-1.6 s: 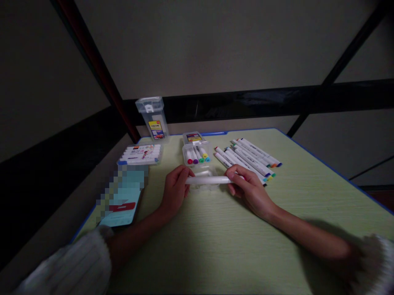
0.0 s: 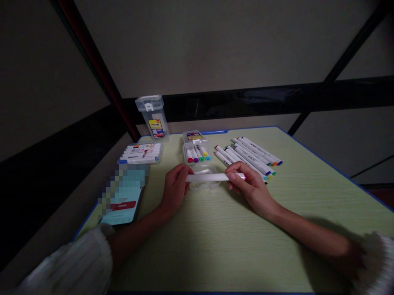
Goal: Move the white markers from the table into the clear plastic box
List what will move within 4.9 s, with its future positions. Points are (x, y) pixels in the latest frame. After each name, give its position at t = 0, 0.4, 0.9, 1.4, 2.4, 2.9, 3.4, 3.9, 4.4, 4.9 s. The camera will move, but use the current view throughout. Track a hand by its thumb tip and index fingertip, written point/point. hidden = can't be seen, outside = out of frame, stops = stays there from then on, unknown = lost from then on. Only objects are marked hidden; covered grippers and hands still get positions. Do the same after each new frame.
left hand: (190, 167)/(192, 177) (190, 167)/(192, 177) (190, 168)/(192, 177) (191, 168)/(193, 177) (190, 167)/(192, 177) (191, 168)/(193, 177) (188, 167)/(191, 177) (191, 167)/(192, 173) (194, 168)/(191, 170) (195, 169)/(190, 166)
right hand: (227, 174)/(227, 177) (226, 172)/(228, 179) (226, 172)/(228, 180) (226, 173)/(227, 179) (225, 173)/(227, 180) (226, 174)/(227, 180) (226, 182)/(229, 178) (227, 176)/(227, 176) (228, 168)/(227, 174) (230, 167)/(228, 176)

